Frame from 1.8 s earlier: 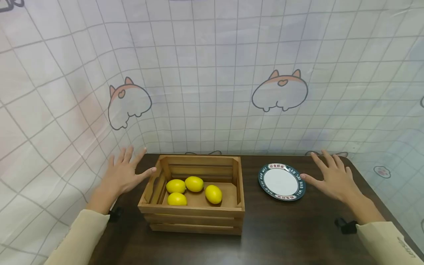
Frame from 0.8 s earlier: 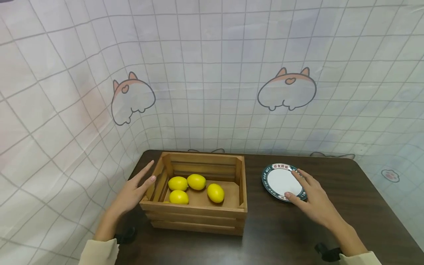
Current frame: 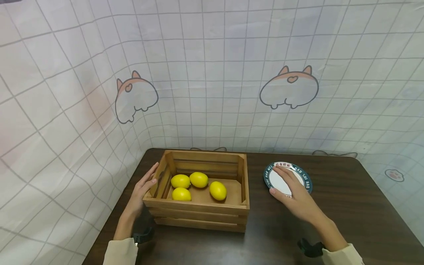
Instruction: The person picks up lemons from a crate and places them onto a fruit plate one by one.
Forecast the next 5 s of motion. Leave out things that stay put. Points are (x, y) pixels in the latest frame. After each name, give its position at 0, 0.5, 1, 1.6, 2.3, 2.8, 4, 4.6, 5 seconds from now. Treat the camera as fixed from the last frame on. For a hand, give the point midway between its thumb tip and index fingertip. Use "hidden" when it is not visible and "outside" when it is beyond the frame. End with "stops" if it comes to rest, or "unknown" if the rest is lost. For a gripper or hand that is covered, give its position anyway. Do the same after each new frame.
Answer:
right hand: (269, 176) (266, 176) (262, 171) (242, 161) (215, 151) (200, 151) (187, 165) (196, 172) (196, 175)

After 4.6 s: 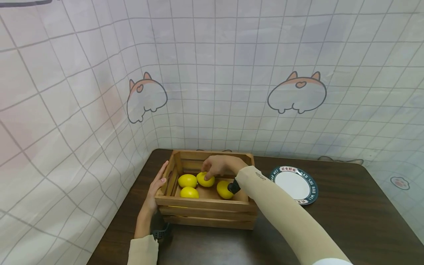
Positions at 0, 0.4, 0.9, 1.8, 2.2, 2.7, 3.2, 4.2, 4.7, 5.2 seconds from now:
yellow lemon: (205, 180) (205, 179) (205, 182) (204, 181) (202, 176) (201, 168) (204, 160) (221, 153) (231, 156) (241, 158)
right hand: (203, 174) (202, 176) (201, 179) (200, 178) (198, 173) (197, 166) (200, 157) (216, 148) (226, 151) (237, 153)

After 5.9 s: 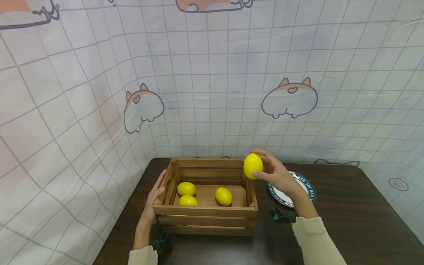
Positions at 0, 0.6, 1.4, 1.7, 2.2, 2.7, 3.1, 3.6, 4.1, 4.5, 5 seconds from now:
yellow lemon: (253, 166) (265, 174) (272, 185) (273, 185) (274, 182) (276, 185) stops
right hand: (250, 162) (261, 168) (268, 178) (269, 178) (270, 175) (273, 178) (274, 181) (276, 183) stops

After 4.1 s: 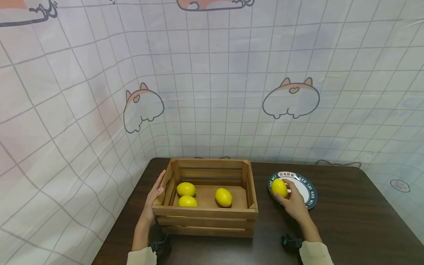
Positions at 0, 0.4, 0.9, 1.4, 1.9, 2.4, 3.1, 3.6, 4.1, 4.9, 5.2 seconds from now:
right hand: (276, 185) (277, 184) (277, 185) (278, 185) (280, 186) (284, 184) (288, 177) (276, 174) (265, 175) (250, 176) (245, 172)

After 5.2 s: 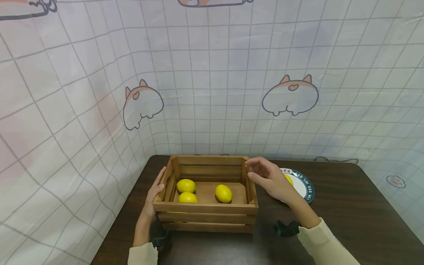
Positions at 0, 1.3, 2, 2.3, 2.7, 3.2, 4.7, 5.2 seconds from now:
right hand: (245, 169) (210, 160) (207, 168) (207, 174) (209, 179) (212, 184) (213, 192) (208, 188)

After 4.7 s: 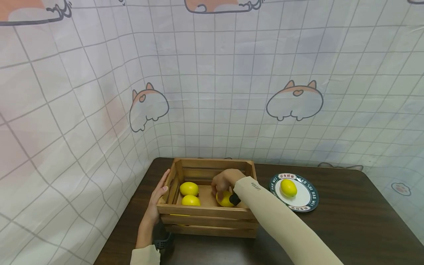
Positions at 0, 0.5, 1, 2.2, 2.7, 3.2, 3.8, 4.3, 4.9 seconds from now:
yellow lemon: (225, 198) (219, 195) (213, 187) (220, 168) (230, 163) (245, 162) (262, 170) (266, 175) (274, 176)
right hand: (216, 195) (211, 191) (206, 182) (215, 160) (227, 154) (243, 151) (262, 161) (266, 166) (273, 167)

